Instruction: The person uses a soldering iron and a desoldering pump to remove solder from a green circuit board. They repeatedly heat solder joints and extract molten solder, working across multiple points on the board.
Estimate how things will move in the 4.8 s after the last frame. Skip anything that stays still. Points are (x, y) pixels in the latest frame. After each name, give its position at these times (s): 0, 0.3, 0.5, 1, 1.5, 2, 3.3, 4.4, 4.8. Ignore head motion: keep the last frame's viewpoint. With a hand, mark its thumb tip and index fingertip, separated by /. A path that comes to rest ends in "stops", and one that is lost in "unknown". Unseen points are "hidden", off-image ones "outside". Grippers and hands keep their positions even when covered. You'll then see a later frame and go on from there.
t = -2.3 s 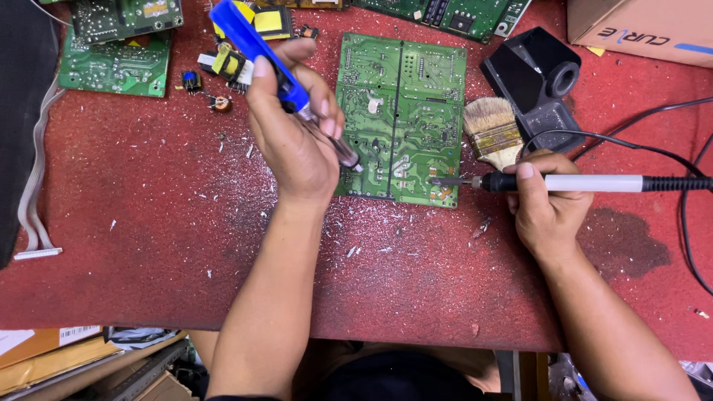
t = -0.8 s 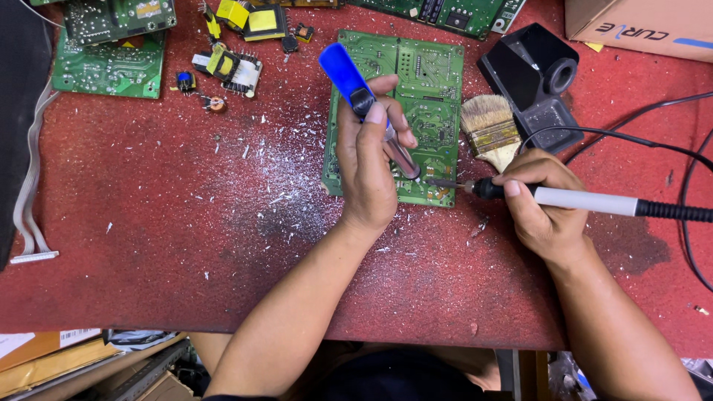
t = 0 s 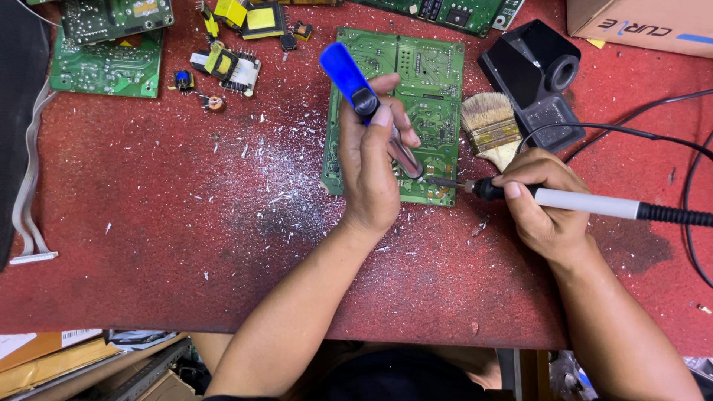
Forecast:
blue desoldering pump: (371, 113) (379, 113) (391, 101) (259, 89) (219, 73) (310, 91) (302, 53) (379, 114) (380, 113)
soldering iron with white and black handle: (554, 198) (557, 191) (591, 170) (572, 164) (563, 167) (562, 169) (562, 166) (556, 189) (553, 200)
left hand: (382, 112)/(392, 83) (395, 117)/(402, 86) (419, 125)/(426, 96) (189, 114)/(295, 101) (201, 58)/(172, 15) (279, 72)/(315, 43) (298, 75)/(321, 65) (370, 105)/(415, 108) (373, 108)/(416, 108)
right hand: (510, 183)/(502, 182) (514, 176)/(505, 177) (556, 147)/(548, 155) (543, 145)/(531, 153) (532, 149)/(526, 159) (527, 153)/(528, 164) (522, 153)/(524, 158) (512, 179)/(512, 175) (503, 195)/(509, 181)

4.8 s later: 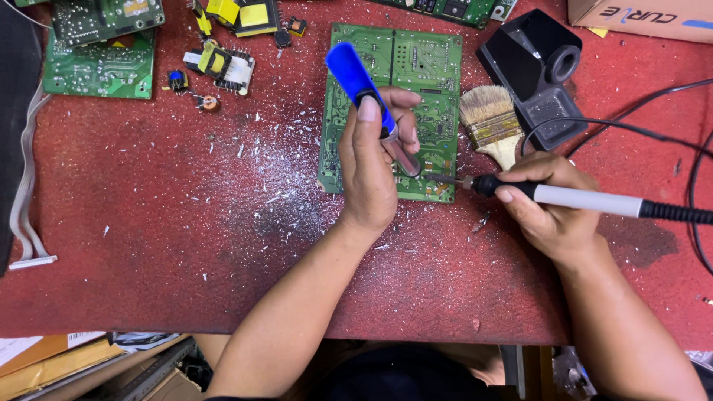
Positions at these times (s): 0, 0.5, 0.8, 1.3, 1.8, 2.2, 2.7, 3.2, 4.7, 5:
soldering iron with white and black handle: (554, 195) (554, 220) (550, 221) (543, 223) (539, 232) (547, 217) (564, 186) (562, 192) (559, 172) (558, 173)
left hand: (367, 105)/(411, 103) (363, 103)/(408, 102) (365, 104)/(410, 102) (368, 104)/(410, 102) (372, 106)/(414, 104) (373, 107)/(416, 105) (377, 108)/(418, 105) (381, 110)/(421, 108) (383, 113)/(424, 110) (386, 114)/(427, 112)
right hand: (503, 190)/(509, 176) (506, 198)/(513, 194) (502, 200)/(511, 195) (497, 202)/(507, 196) (488, 207)/(500, 206) (493, 204)/(504, 199) (508, 180)/(518, 171) (504, 187)/(514, 178) (509, 165)/(514, 166) (507, 167)/(512, 168)

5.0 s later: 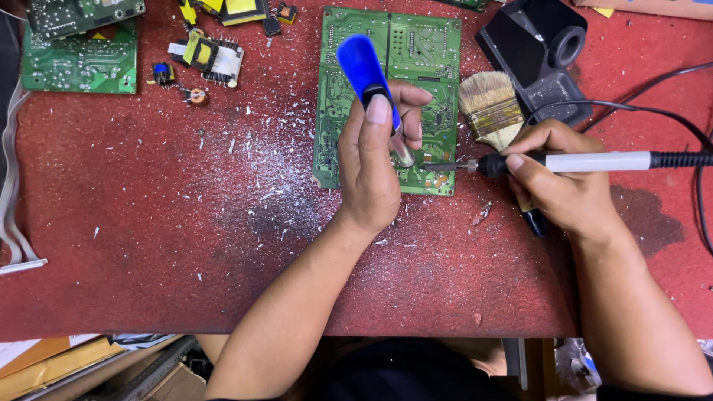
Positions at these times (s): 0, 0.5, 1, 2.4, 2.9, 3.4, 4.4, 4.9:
soldering iron with white and black handle: (561, 163) (566, 153) (565, 154) (550, 207) (547, 209) (550, 207) (543, 216) (546, 216)
left hand: (380, 105)/(424, 102) (380, 105)/(424, 101) (379, 103)/(424, 101) (390, 110)/(431, 106) (390, 110)/(431, 109) (387, 105)/(402, 76) (403, 101)/(411, 70) (403, 102)/(413, 72)
right hand: (508, 157)/(514, 158) (518, 144)/(523, 151) (516, 146)/(521, 152) (492, 181)/(510, 181) (489, 180)/(507, 184) (492, 179)/(511, 183) (486, 187)/(508, 189) (487, 187)/(508, 189)

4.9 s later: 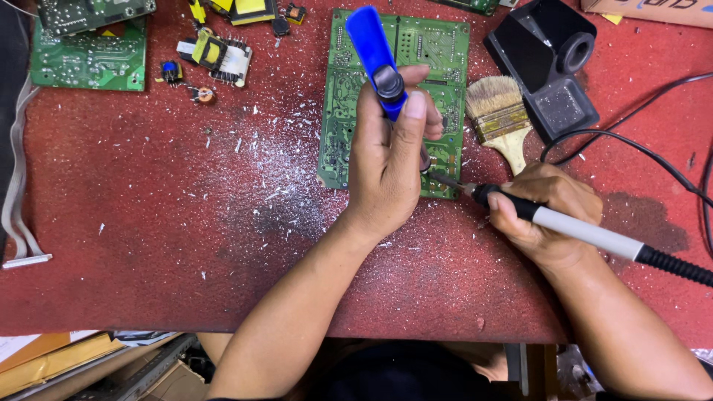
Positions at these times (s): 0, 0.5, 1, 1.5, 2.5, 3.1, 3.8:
blue desoldering pump: (391, 92) (391, 91) (426, 100) (310, 97) (317, 84) (355, 76) (397, 80)
soldering iron with white and black handle: (551, 221) (550, 221) (620, 190) (576, 163) (573, 163) (572, 162) (569, 175)
left hand: (413, 105)/(422, 75) (415, 102)/(421, 74) (449, 130)/(460, 113) (250, 121)/(345, 129) (287, 67)/(323, 31) (372, 75)/(368, 37) (412, 95)/(407, 40)
right hand: (493, 191)/(514, 193) (492, 190)/(514, 193) (572, 155)/(583, 167) (527, 142)/(539, 154) (524, 144)/(536, 154) (520, 150)/(530, 159) (511, 176)/(512, 165)

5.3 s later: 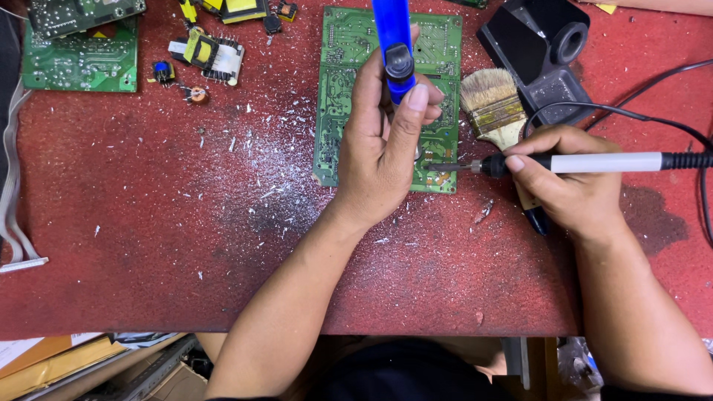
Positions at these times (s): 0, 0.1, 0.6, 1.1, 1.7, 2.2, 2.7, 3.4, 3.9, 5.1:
blue desoldering pump: (401, 78) (401, 78) (402, 76) (402, 76) (322, 71) (353, 47) (322, 60) (282, 83) (312, 83) (367, 82)
soldering iron with white and black handle: (567, 164) (567, 164) (564, 178) (558, 188) (558, 174) (556, 182) (557, 178) (557, 177) (559, 177) (556, 187)
left hand: (420, 96)/(408, 37) (419, 94)/(409, 37) (421, 96)/(409, 38) (420, 94)/(408, 38) (294, 76)/(344, 43) (353, 83)/(346, 28) (337, 79)/(348, 21) (258, 72)/(267, 13) (285, 66)/(327, 23) (372, 83)/(396, 66)
right hand: (508, 158)/(516, 156) (509, 157)/(516, 155) (501, 166)/(510, 162) (484, 181)/(525, 166) (489, 172)/(513, 159) (488, 176)/(510, 163) (489, 173)/(510, 161) (491, 174)/(507, 159) (491, 174)/(509, 160) (486, 180)/(503, 165)

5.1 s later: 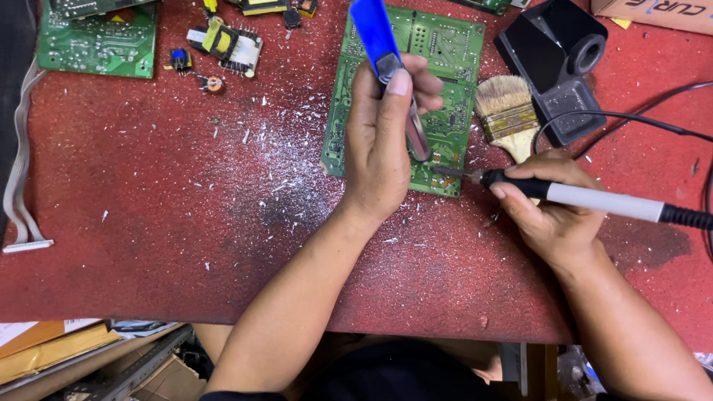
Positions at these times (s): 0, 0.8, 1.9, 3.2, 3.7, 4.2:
blue desoldering pump: (392, 80) (378, 82) (297, 84) (337, 87) stops
soldering iron with white and black handle: (567, 195) (568, 194) (581, 167) (562, 170) (559, 173) (551, 205)
left hand: (398, 81)/(421, 66) (372, 73)/(398, 45) (219, 92)/(330, 103) (316, 75)/(354, 59) stops
right hand: (497, 184)/(516, 171) (499, 183)/(514, 171) (520, 157)/(531, 152) (513, 163)/(517, 154) (506, 165)/(514, 157) (489, 191)/(502, 178)

